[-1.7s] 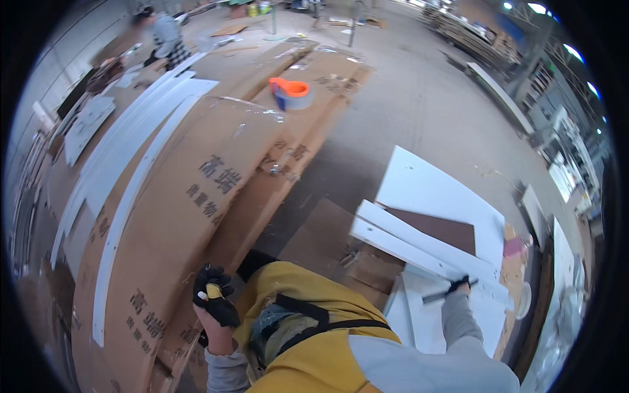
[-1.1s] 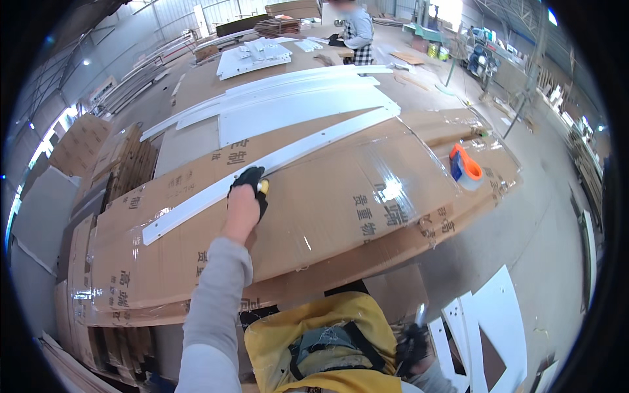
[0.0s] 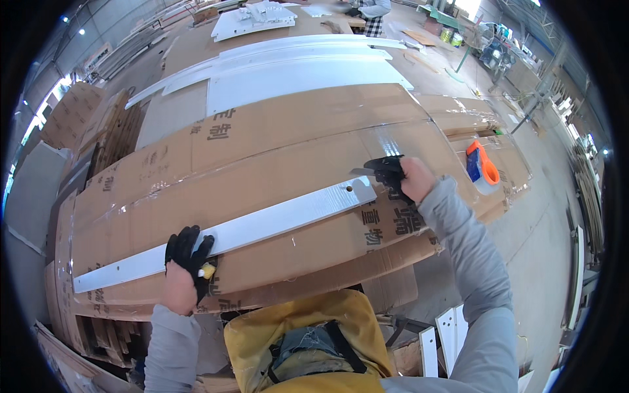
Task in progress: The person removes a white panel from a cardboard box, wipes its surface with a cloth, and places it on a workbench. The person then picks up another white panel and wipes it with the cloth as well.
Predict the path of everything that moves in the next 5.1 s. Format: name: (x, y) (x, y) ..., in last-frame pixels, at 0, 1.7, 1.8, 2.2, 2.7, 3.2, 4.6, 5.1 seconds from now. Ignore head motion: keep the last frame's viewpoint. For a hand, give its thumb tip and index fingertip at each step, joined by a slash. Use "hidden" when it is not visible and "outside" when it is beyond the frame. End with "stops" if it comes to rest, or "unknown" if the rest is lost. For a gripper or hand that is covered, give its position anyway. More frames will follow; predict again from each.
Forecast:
long white panel strip with drilled holes: (224, 237) (225, 242) (228, 241) (231, 246) (226, 248) (222, 255) (274, 250) (266, 262)
flat metal scraper blade: (368, 172) (286, 223) (280, 225) (426, 173) (424, 173) (413, 170) (371, 155) (334, 192)
small white stick: (201, 273) hidden hidden hidden hidden hidden (149, 359) (162, 365)
left hand: (204, 267)/(210, 239) (229, 256)/(230, 228) (238, 253)/(238, 225) (218, 269)/(211, 237) (163, 289)/(163, 266) (170, 297)/(170, 273) (148, 355)/(152, 349) (163, 361)/(168, 348)
right hand: (395, 176)/(390, 173) (311, 243)/(315, 239) (306, 246)/(310, 243) (427, 187)/(429, 174) (428, 180)/(429, 168) (418, 182)/(416, 171) (381, 166)/(373, 159) (349, 201)/(352, 200)

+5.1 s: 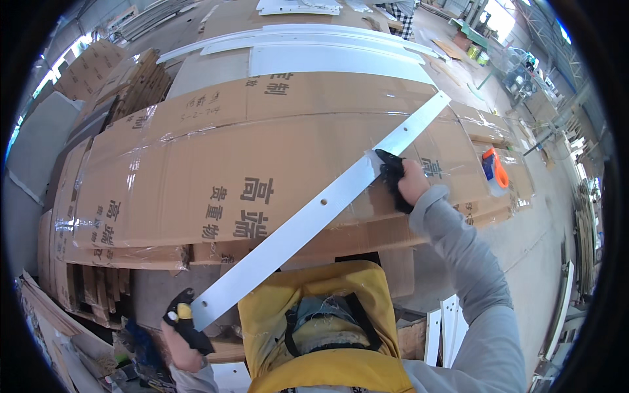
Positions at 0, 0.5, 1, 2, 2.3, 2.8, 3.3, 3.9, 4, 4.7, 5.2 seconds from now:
long white panel strip with drilled holes: (332, 199) (349, 203) (359, 191) (347, 206) (346, 206) (339, 215) (338, 215) (334, 217) (334, 217) (337, 217) (343, 204)
flat metal scraper blade: (376, 162) (377, 175) (401, 150) (373, 175) (349, 206) (309, 255) (281, 301) (300, 264) (294, 271) (286, 311) (416, 146)
small white stick: (173, 315) (232, 314) (235, 310) (251, 309) (248, 307) (243, 306) (241, 305) (238, 310) (238, 308) (235, 307) (231, 313)
left hand: (176, 310)/(183, 296) (239, 308)/(244, 288) (250, 306)/(245, 282) (268, 303)/(263, 281) (257, 301)/(266, 282) (251, 304)/(267, 285) (247, 300)/(266, 288) (243, 305)/(263, 288) (245, 303)/(264, 287) (245, 302)/(256, 285) (241, 304)/(244, 285)
right hand: (389, 172)/(390, 172) (386, 190)/(387, 191) (412, 166)/(410, 161) (386, 187)/(389, 187) (360, 224)/(365, 223) (334, 283)/(334, 279) (305, 321)/(297, 309) (330, 285)/(311, 268) (321, 298)/(315, 288) (325, 327)/(322, 323) (429, 160)/(422, 152)

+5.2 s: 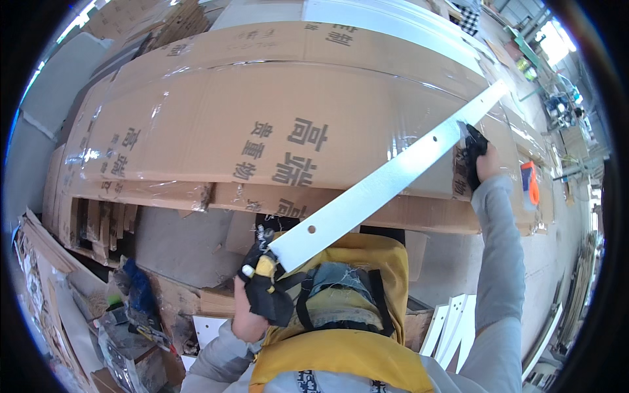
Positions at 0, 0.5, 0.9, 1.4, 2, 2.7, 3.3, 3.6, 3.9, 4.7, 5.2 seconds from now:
long white panel strip with drilled holes: (403, 169) (395, 174) (386, 180) (386, 180) (378, 180) (378, 180) (378, 178) (379, 178) (390, 172) (401, 154) (367, 150)
flat metal scraper blade: (464, 134) (363, 194) (309, 232) (303, 245) (305, 251) (315, 269) (303, 260) (302, 268) (423, 257) (361, 247) (486, 124)
small white stick: (248, 270) (243, 275) (247, 274) (245, 285) (247, 281) (210, 275) (271, 269) (270, 270) (272, 278) (240, 264) hidden
left hand: (263, 262)/(267, 240) (261, 266)/(265, 249) (266, 271)/(274, 250) (261, 277)/(273, 257) (261, 272)/(255, 250) (243, 274)/(233, 253) (293, 271)/(273, 236) (284, 270)/(268, 236) (275, 269)/(282, 242) (264, 268)/(250, 242) (136, 279)/(148, 265)
right hand: (473, 151)/(468, 141) (384, 216)/(376, 202) (338, 268)/(340, 262) (344, 270)/(335, 256) (326, 272)/(315, 246) (324, 293)/(316, 260) (342, 279)/(346, 273) (343, 278)/(333, 265) (429, 188)/(427, 172) (379, 261)/(361, 266) (488, 131)/(485, 126)

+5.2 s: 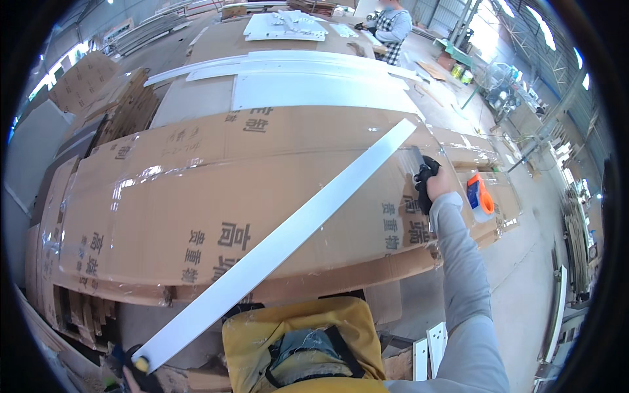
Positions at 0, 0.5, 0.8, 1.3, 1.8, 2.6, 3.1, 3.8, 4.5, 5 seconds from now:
long white panel strip with drilled holes: (295, 232) (291, 215) (295, 213) (288, 218) (282, 228) (276, 242) (276, 240) (282, 245) stops
flat metal scraper blade: (417, 161) (407, 136) (406, 135) (391, 139) (350, 163) (221, 291) (207, 311) (249, 279) (269, 342) (334, 353)
small white stick: hidden hidden hidden hidden hidden hidden hidden hidden (189, 353) (250, 376)
left hand: (125, 364)/(133, 352) (126, 336)/(130, 325) (128, 331)/(132, 321) (127, 337)/(131, 325) (178, 332)/(176, 315) (190, 322)/(195, 307) (188, 320)/(193, 306) (186, 334)/(187, 317) (200, 353)/(189, 335) (268, 388)/(248, 359)
right hand: (420, 167)/(416, 164) (417, 143)/(416, 141) (415, 144)/(415, 142) (407, 150)/(404, 146) (373, 178)/(370, 173) (257, 319)/(254, 313) (248, 332)/(246, 329) (276, 297)/(274, 292) (285, 352)/(274, 343) (298, 366)/(275, 360)

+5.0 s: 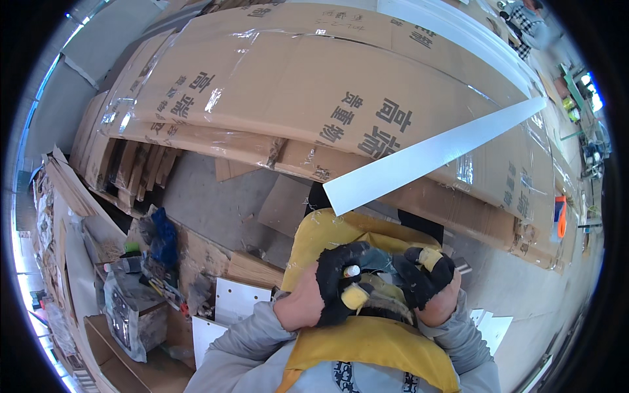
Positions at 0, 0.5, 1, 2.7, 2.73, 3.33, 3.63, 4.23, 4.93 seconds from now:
long white panel strip with drilled holes: (442, 149) (442, 149) (442, 149) (462, 142) (463, 144) (446, 127) (449, 125) (454, 161) (476, 171)
flat metal scraper blade: (460, 269) (458, 286) (457, 282) hidden hidden (458, 296) (458, 297) (484, 289) (512, 272)
small white stick: (352, 271) (367, 287) (370, 286) (309, 197) (314, 200) (422, 278) (459, 207) (480, 203) (487, 204)
left hand: (362, 292)/(364, 248) (361, 303)/(379, 273) (375, 301)/(387, 270) (328, 192)/(330, 179) (333, 199)/(336, 187) (431, 284)/(433, 278) (450, 208)/(481, 196) (473, 199)/(493, 193) (480, 205)/(503, 188)
right hand: (407, 276)/(399, 258) (397, 304)/(391, 281) (395, 302)/(393, 278) (413, 240)/(424, 214) (411, 241)/(422, 214) (465, 265)/(469, 249) (477, 264)/(478, 250) (501, 268)/(503, 262) (496, 247)/(493, 239)

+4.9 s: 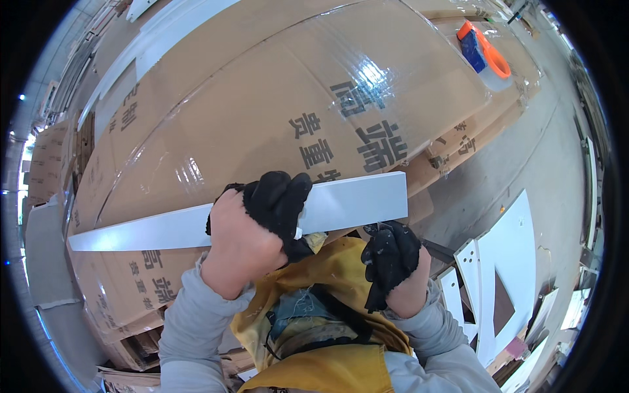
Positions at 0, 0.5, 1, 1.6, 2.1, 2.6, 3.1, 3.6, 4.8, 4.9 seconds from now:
long white panel strip with drilled holes: (241, 218) (243, 217) (243, 216) (245, 215) (244, 216) (242, 216) (242, 217) (242, 217) (205, 205) (200, 203)
flat metal scraper blade: (439, 253) (436, 249) (440, 251) (442, 250) (444, 251) (444, 254) (443, 254) (444, 257) (410, 296) (403, 275)
left hand: (299, 231)/(304, 182) (297, 233)/(302, 184) (293, 229)/(302, 179) (299, 228)/(301, 180) (300, 227)/(301, 183) (301, 224)/(300, 180) (302, 223)/(301, 181) (301, 222)/(300, 180) (346, 295)/(357, 283) (334, 296)/(343, 281)
right hand: (382, 245)/(372, 234) (380, 250)/(374, 234) (383, 243)/(378, 226) (384, 236)/(376, 226) (384, 241)/(377, 226) (384, 242)/(380, 222) (379, 245)/(378, 221) (375, 248)/(377, 220) (434, 189)/(428, 171) (420, 176)/(415, 155)

